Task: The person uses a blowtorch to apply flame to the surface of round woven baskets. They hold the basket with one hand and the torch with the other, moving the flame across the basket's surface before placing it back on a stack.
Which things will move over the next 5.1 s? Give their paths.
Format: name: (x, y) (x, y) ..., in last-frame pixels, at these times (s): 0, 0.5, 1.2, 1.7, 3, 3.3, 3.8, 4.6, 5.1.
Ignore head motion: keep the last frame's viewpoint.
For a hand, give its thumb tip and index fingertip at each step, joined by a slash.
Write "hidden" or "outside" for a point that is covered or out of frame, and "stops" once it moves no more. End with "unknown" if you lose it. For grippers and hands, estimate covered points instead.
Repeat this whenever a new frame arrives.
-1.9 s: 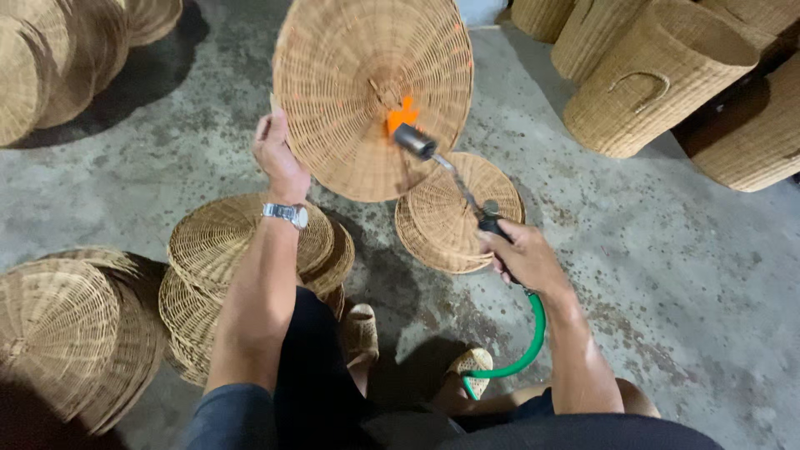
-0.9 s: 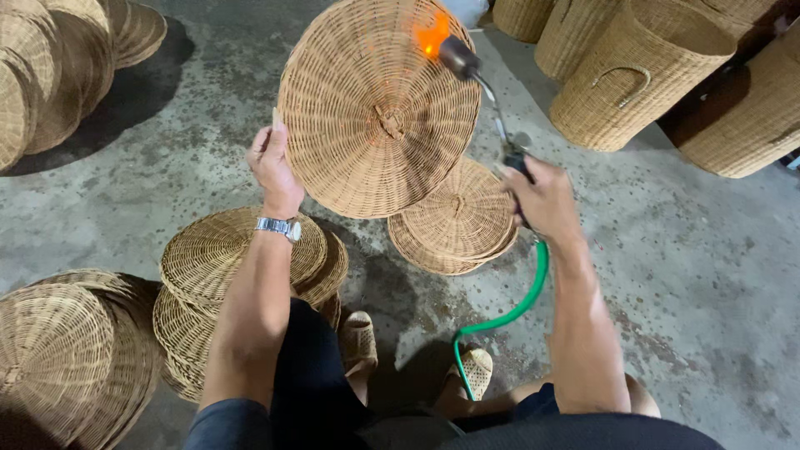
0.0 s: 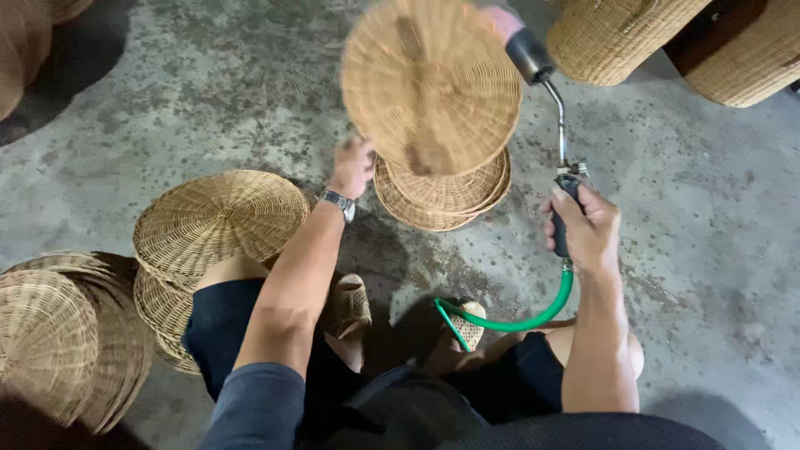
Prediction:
blowtorch with green hose: (562, 148) (582, 178) (580, 185) (544, 170) (454, 177) (458, 163) (439, 161) (471, 125) (472, 103)
round woven basket lid: (431, 85) (454, 148) stops
round woven basket lid: (222, 224) (222, 224) (209, 218) (194, 205) (287, 37) (292, 44) (299, 58) (310, 76) (324, 92)
left hand: (356, 131)/(361, 133) (190, 222)/(174, 233) (147, 257)/(142, 262) (142, 205)/(125, 202) (178, 80)/(170, 65) (178, 79)/(175, 63) (190, 80)/(188, 63) (209, 92)/(206, 74) (236, 94)/(237, 95)
right hand: (556, 191)/(550, 194) (576, 218)/(568, 219) (570, 223)/(565, 227) (543, 215)/(539, 222) (451, 219)/(449, 227) (455, 207)/(454, 217) (454, 199)/(453, 210) (472, 170)/(473, 183) (471, 151)/(474, 164)

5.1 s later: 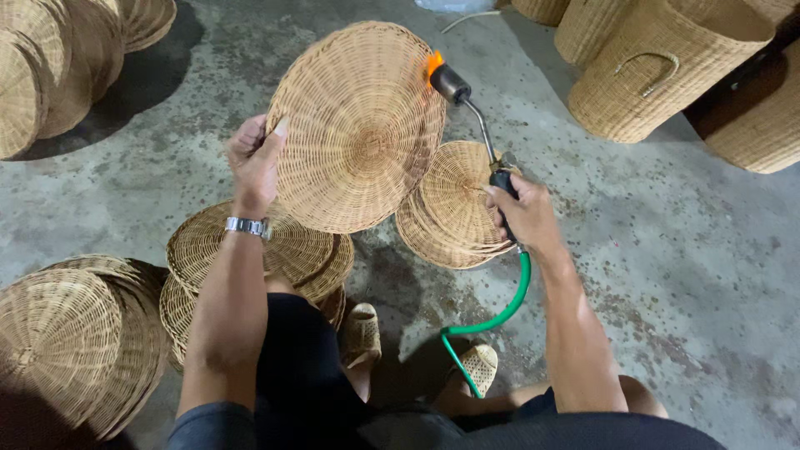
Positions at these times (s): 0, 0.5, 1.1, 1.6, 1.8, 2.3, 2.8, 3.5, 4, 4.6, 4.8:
blowtorch with green hose: (490, 150) (454, 155) (441, 181) (438, 242) (457, 209) (537, 159) (547, 134) (483, 128) (514, 144) (448, 188) (431, 218)
round woven basket lid: (360, 131) (364, 141) (361, 133) (341, 102) (341, 104) (366, 108) (404, 126) (439, 225) (404, 186) (380, 115) (366, 100)
left hand: (282, 128)/(283, 129) (295, 130)/(293, 121) (287, 129)/(288, 120) (254, 117)/(254, 106) (257, 118)/(256, 107) (257, 125)/(252, 108) (284, 139)/(285, 123) (420, 204)/(416, 181) (360, 150)/(358, 155) (306, 124)/(313, 115) (288, 117)/(292, 103)
right hand: (486, 193)/(489, 205) (463, 198)/(469, 207) (457, 221)/(461, 230) (457, 276)/(457, 283) (459, 255)/(460, 265) (508, 199)/(512, 202) (511, 183)/(516, 179) (488, 192)/(501, 169) (506, 193)/(509, 207) (456, 237)/(459, 254) (449, 253)/(455, 268)

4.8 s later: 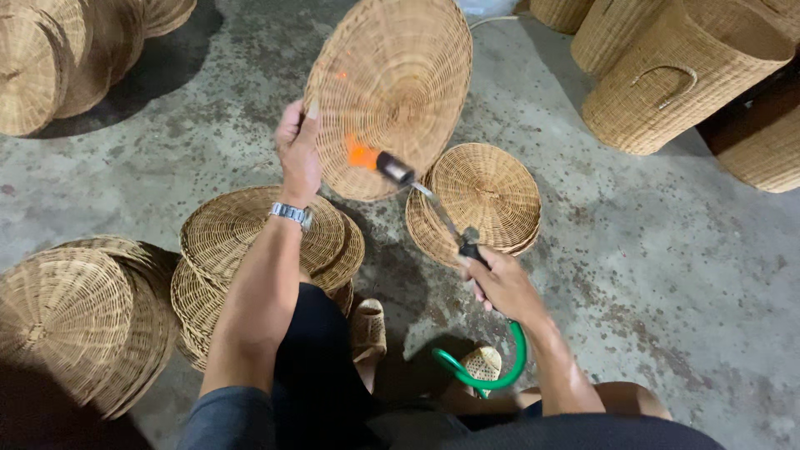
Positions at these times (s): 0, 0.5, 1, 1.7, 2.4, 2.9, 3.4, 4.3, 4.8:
blowtorch with green hose: (448, 222) (483, 206) (489, 227) (518, 205) (513, 219) (521, 213) (531, 209) (529, 174) (516, 177)
round woven basket lid: (391, 100) (385, 90) (381, 92) (387, 106) (391, 120) (394, 128) (395, 142) (384, 160) (379, 165)
left hand: (313, 112)/(318, 98) (291, 107)/(295, 90) (284, 105)/(289, 95) (287, 110)/(291, 100) (297, 116)/(300, 107) (304, 120)/(305, 107) (316, 119)/(317, 109) (330, 129)/(329, 121) (338, 134)/(333, 125)
right hand: (464, 258)/(468, 273) (481, 243)/(478, 259) (496, 261)/(493, 277) (527, 237)/(520, 255) (521, 244)/(518, 262) (523, 247)/(519, 264) (539, 233)/(533, 247) (544, 215)/(538, 231) (530, 211)/(528, 232)

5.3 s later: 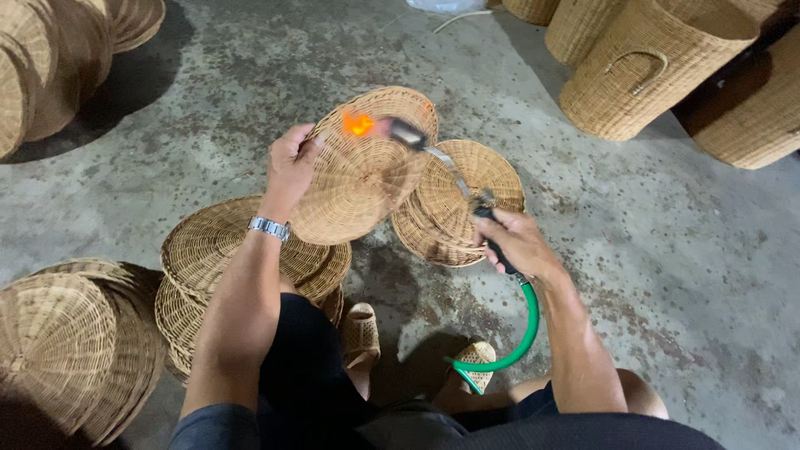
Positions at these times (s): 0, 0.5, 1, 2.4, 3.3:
blowtorch with green hose: (464, 188) (477, 211) (454, 267) (511, 228) (423, 219)
round woven basket lid: (364, 166) (372, 159) (352, 134) (374, 226) (385, 147)
left hand: (320, 140)/(319, 130) (310, 131)/(314, 121) (287, 125)/(291, 115) (369, 210)/(369, 190) (305, 141)/(313, 144)
right hand: (476, 220)/(477, 240) (482, 237)/(481, 256) (463, 288)/(462, 306) (518, 261)/(508, 262) (438, 256)/(437, 270)

